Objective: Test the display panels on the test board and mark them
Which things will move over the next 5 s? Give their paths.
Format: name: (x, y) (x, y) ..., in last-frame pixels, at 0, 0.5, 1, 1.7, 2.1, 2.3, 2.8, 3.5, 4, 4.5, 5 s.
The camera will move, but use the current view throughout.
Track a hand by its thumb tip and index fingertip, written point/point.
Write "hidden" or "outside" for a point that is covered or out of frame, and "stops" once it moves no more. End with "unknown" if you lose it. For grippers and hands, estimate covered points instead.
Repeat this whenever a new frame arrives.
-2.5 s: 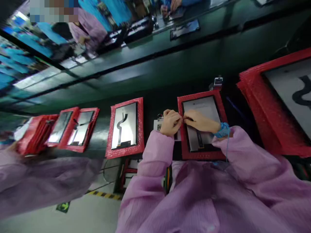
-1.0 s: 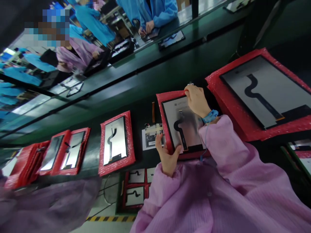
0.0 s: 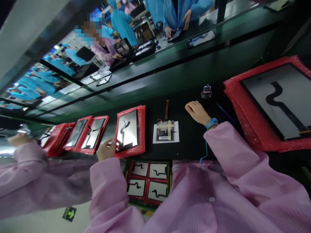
display panel on red bubble sleeve: (279, 100) (279, 100) (279, 100) (286, 104) (280, 109) (265, 113) (201, 126) stops
blue marker pen: (225, 111) (225, 111) (225, 111) (225, 111) (225, 111) (225, 111) (223, 109) (222, 145) (225, 139) (218, 137) (220, 138)
left hand: (116, 140)/(112, 142) (166, 140)/(167, 135) (186, 145)/(187, 136) (218, 143)/(217, 137) (271, 117)/(261, 119) (260, 128)/(244, 120) (194, 137)/(189, 132) (213, 155)/(212, 161) (190, 129)/(190, 131) stops
right hand: (186, 107)/(185, 110) (205, 96)/(207, 83) (205, 95)/(206, 85) (261, 138)/(269, 130) (257, 138)/(254, 136) (240, 149)/(240, 143) (229, 121)/(226, 114) (208, 147)/(208, 154) (208, 132)/(212, 134) (202, 134)/(211, 141) (204, 133)/(212, 141)

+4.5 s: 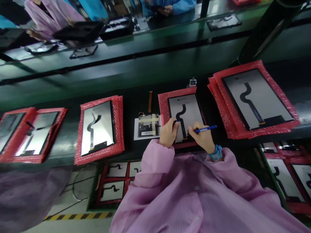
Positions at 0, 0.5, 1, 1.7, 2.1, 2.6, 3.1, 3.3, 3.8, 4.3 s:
blue marker pen: (203, 129) (206, 130) (265, 135) (296, 114) outside (233, 137) (226, 140) (223, 141) (215, 144) (208, 146)
left hand: (176, 122)/(178, 125) (177, 123)/(177, 124) (177, 123)/(177, 123) (176, 124)/(175, 124) (174, 123)/(173, 120) (206, 149)/(202, 146) (206, 149)/(202, 145) (205, 151)/(202, 147) (199, 151)/(195, 139) (196, 153)/(190, 139)
right hand: (188, 127)/(197, 134) (190, 126)/(197, 133) (236, 122)/(236, 125) (271, 112)/(279, 119) (301, 112)/(296, 122) (229, 131)/(225, 141) (225, 135)/(219, 146) (225, 137)/(217, 148) (211, 141)/(201, 142) (197, 148)/(194, 149)

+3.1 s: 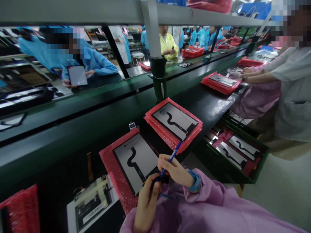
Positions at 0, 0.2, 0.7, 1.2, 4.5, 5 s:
blue marker pen: (171, 159) (169, 162) (166, 168) (164, 173) (155, 146) (155, 146)
white paper record sheet: (91, 206) (91, 206) (91, 206) (91, 206) hidden (114, 195)
left hand: (158, 180)/(160, 176) (159, 182)/(161, 178) (155, 187)/(151, 175) (154, 191)/(147, 177) unknown
right hand: (158, 160)/(164, 170) (158, 162)/(162, 173) (152, 173)/(148, 177) (147, 186)/(146, 190) unknown

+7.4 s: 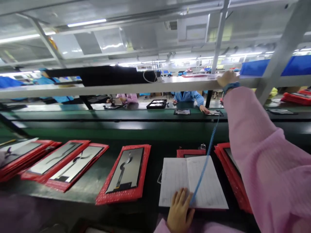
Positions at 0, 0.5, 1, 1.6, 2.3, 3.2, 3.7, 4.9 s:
white paper record sheet: (191, 182) (191, 179) (191, 182) (191, 183) (191, 179) (188, 176) (194, 179) (202, 190)
white pen: hidden hidden hidden hidden hidden (218, 202) (219, 191) (213, 179)
left hand: (192, 208)/(191, 192) (193, 210)/(193, 195) (194, 210)/(193, 195) (187, 207)/(190, 195) (189, 214)/(187, 191) (168, 186)/(166, 182) (177, 180)/(172, 169) (181, 193)/(182, 184)

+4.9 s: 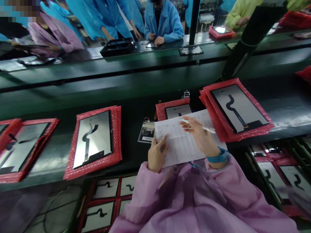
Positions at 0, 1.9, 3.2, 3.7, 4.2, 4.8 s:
white pen: (198, 126) (183, 131) (187, 120) stops
left hand: (166, 144)/(166, 136) (175, 141)/(175, 134) (176, 140)/(175, 131) stops
right hand: (189, 120)/(183, 118) (171, 124)/(171, 123) (174, 119)/(177, 124) (175, 119)/(178, 124) stops

